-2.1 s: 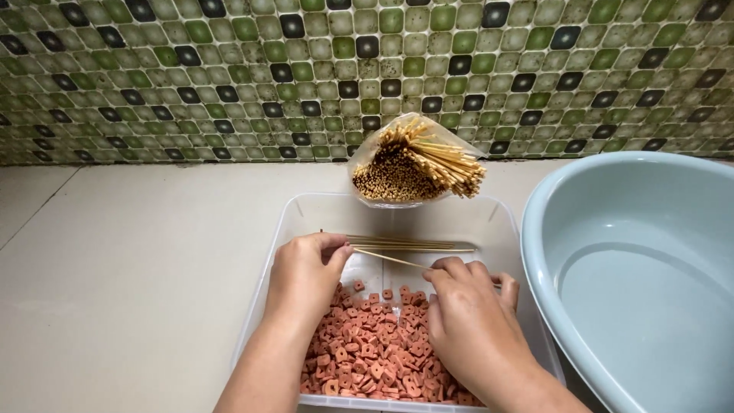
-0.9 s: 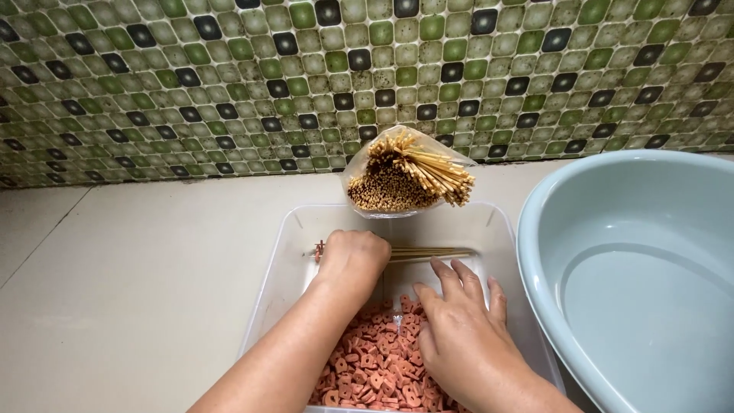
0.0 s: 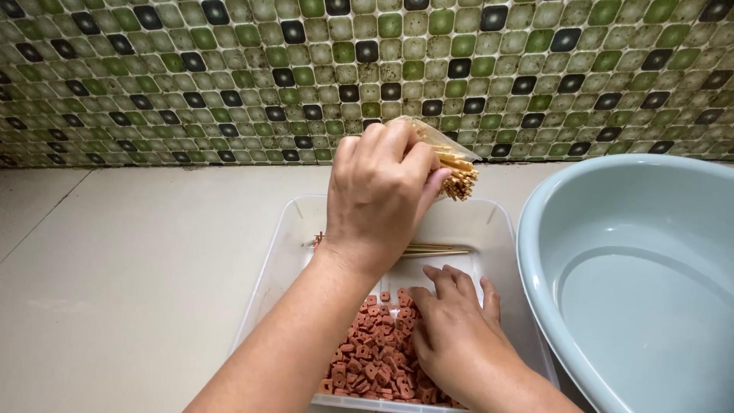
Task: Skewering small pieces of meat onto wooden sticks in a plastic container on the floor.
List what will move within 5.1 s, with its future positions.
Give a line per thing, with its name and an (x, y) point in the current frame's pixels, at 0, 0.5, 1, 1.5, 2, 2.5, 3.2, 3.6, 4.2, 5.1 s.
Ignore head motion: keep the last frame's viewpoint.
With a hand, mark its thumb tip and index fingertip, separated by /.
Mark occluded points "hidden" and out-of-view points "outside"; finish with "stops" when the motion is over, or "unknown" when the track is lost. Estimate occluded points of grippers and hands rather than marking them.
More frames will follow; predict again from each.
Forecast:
wooden skewer: hidden hidden (439, 261) (461, 226) (408, 285) (413, 286) (411, 282) (410, 282) (409, 281) (416, 279)
left hand: (437, 167)/(424, 161) (501, 163)/(500, 154) outside/(471, 402) (427, 331)/(434, 318) (418, 397)/(411, 376) (405, 376)/(413, 359) (404, 376)/(408, 348) (403, 372)/(416, 353) (404, 365)/(412, 361) (350, 235)/(355, 224)
right hand: (426, 331)/(417, 295) (429, 303)/(407, 272) (465, 255)/(436, 244) (466, 266)/(447, 229) (418, 306)/(392, 280) (425, 305)/(401, 281) (425, 302)/(403, 278) (423, 303)/(403, 281) (427, 307)/(406, 282) (434, 302)/(406, 268)

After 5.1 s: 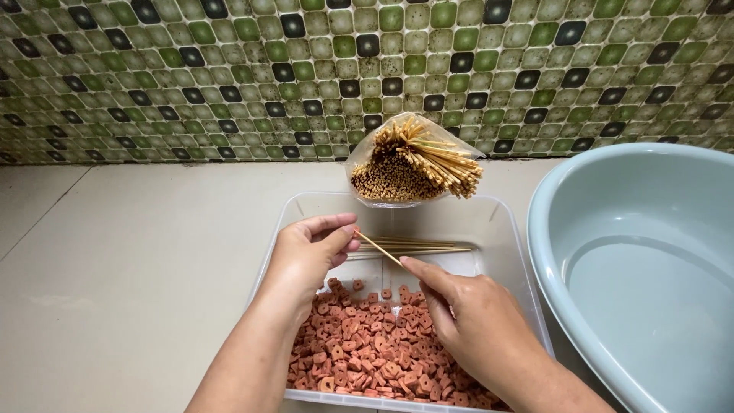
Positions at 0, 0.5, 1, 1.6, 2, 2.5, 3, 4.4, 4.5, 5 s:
wooden skewer: (417, 276) (419, 282) (421, 278) (419, 281) (419, 281) (426, 275) (414, 274) (402, 260) stops
small pink meat piece: (356, 232) (358, 239) (382, 248) (369, 244) (367, 242) hidden hidden hidden hidden hidden
left hand: (350, 232)/(355, 221) (354, 242)/(355, 233) (381, 256)/(386, 244) (366, 249)/(371, 233) (364, 248)/(368, 231) (369, 250)/(372, 226) (385, 269)/(393, 268) (416, 206)/(401, 210) (427, 174)/(400, 161) (398, 128)/(396, 132)
right hand: (435, 300)/(406, 265) (437, 304)/(407, 273) (439, 301)/(409, 268) (435, 301)/(406, 268) (434, 301)/(407, 268) (448, 301)/(428, 265) (443, 292)/(425, 243) stops

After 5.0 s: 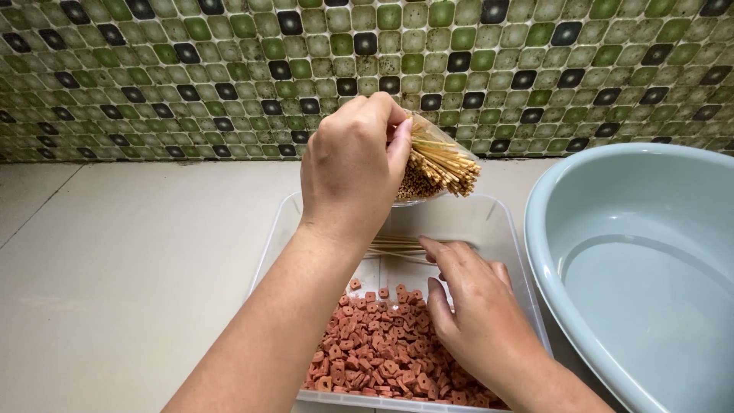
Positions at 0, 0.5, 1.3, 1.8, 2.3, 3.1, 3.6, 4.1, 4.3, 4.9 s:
wooden skewer: hidden (469, 189) (417, 236) (408, 242) (409, 242) (418, 240) (412, 266) (415, 273) stops
left hand: (396, 124)/(394, 128) (499, 223)/(518, 212) (436, 371)/(403, 353) (427, 382)/(419, 370) (408, 366)/(418, 352) (390, 270)/(399, 257) (343, 229)/(341, 213) (341, 238)/(338, 217) (342, 240)/(341, 218) (345, 237)/(346, 222)
right hand: (438, 288)/(423, 242) (453, 260)/(437, 269) (441, 278)/(411, 241) (435, 282)/(407, 248) (434, 283)/(406, 250) (444, 281)/(416, 232) (437, 296)/(404, 258) (441, 302)/(406, 267) stops

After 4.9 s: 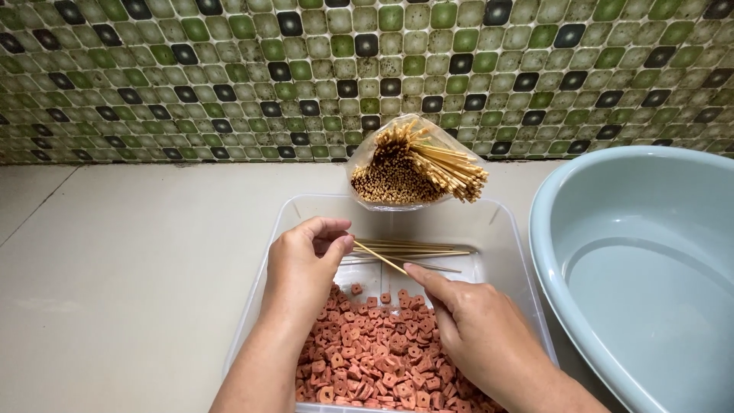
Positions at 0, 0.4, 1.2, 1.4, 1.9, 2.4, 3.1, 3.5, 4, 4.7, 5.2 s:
left hand: (346, 245)/(346, 229) (351, 249)/(355, 239) (355, 249)/(356, 242) (354, 250)/(357, 243) (354, 253)/(355, 245) (353, 256)/(356, 247) (353, 255)/(353, 249) (356, 254)/(359, 243) (355, 253)/(353, 248) (377, 267)/(379, 257) (362, 288)/(393, 272)
right hand: (444, 310)/(410, 272) (444, 309)/(410, 274) (445, 310)/(411, 275) (443, 310)/(411, 276) (443, 312)/(411, 281) (443, 313)/(411, 285) (440, 311)/(414, 285) (446, 313)/(419, 282) (442, 310)/(416, 284) (452, 306)/(433, 299) (447, 306)/(430, 284)

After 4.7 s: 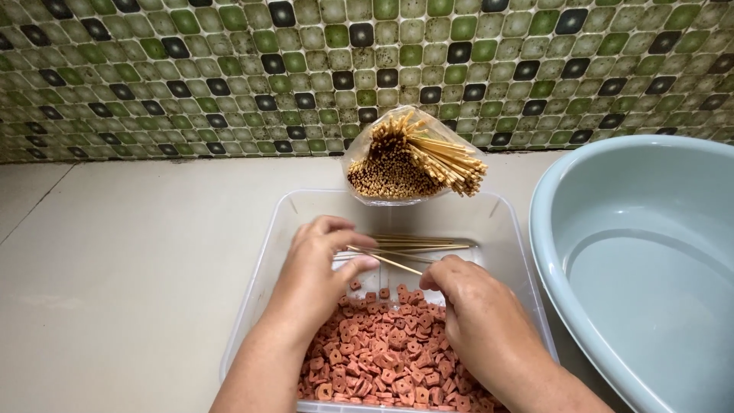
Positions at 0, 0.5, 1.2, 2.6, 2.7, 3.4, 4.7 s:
wooden skewer: (422, 274) (415, 263) (402, 248) hidden hidden hidden hidden
left hand: (373, 260)/(375, 250) (358, 281)/(390, 265) (360, 259)/(370, 253) (394, 150)/(400, 148) (392, 155)/(401, 149) (510, 196)/(509, 155) (452, 401)/(445, 381)
right hand: (449, 298)/(431, 291) (444, 298)/(427, 277) (442, 307)/(430, 270) (433, 310)/(428, 286) (434, 309)/(427, 287) (434, 291)/(418, 268) (438, 279)/(412, 259)

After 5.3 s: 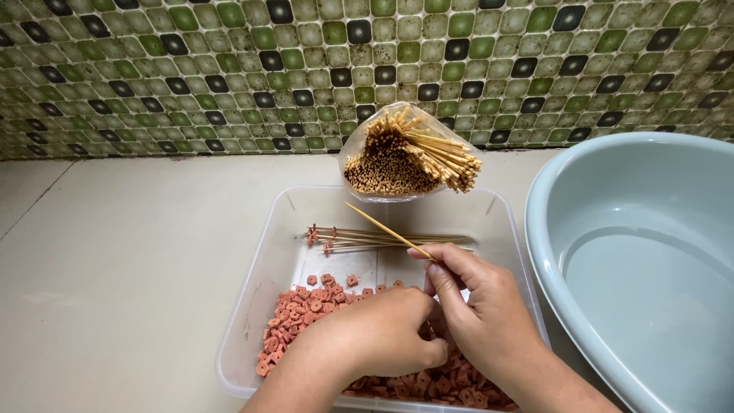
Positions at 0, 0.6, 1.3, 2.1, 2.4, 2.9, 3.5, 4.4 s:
wooden skewer: (420, 250) (421, 251) (421, 251) (422, 250) (424, 243) (410, 265) (410, 274) (414, 272)
small pink meat piece: hidden hidden hidden hidden (399, 270) (353, 224) (353, 234) hidden
left hand: (425, 358)/(426, 356) (424, 374)/(422, 346) (409, 377)/(434, 358) (422, 357)/(431, 349) (405, 270)/(411, 261) (348, 227)/(347, 212) (350, 239)/(354, 227) (347, 245)/(344, 230)
right hand: (436, 277)/(408, 257) (436, 276)/(410, 258) (436, 276)/(410, 261) (437, 274)/(416, 253) (436, 269)/(420, 233) (438, 303)/(398, 254) (434, 305)/(397, 261) (440, 293)/(427, 291)

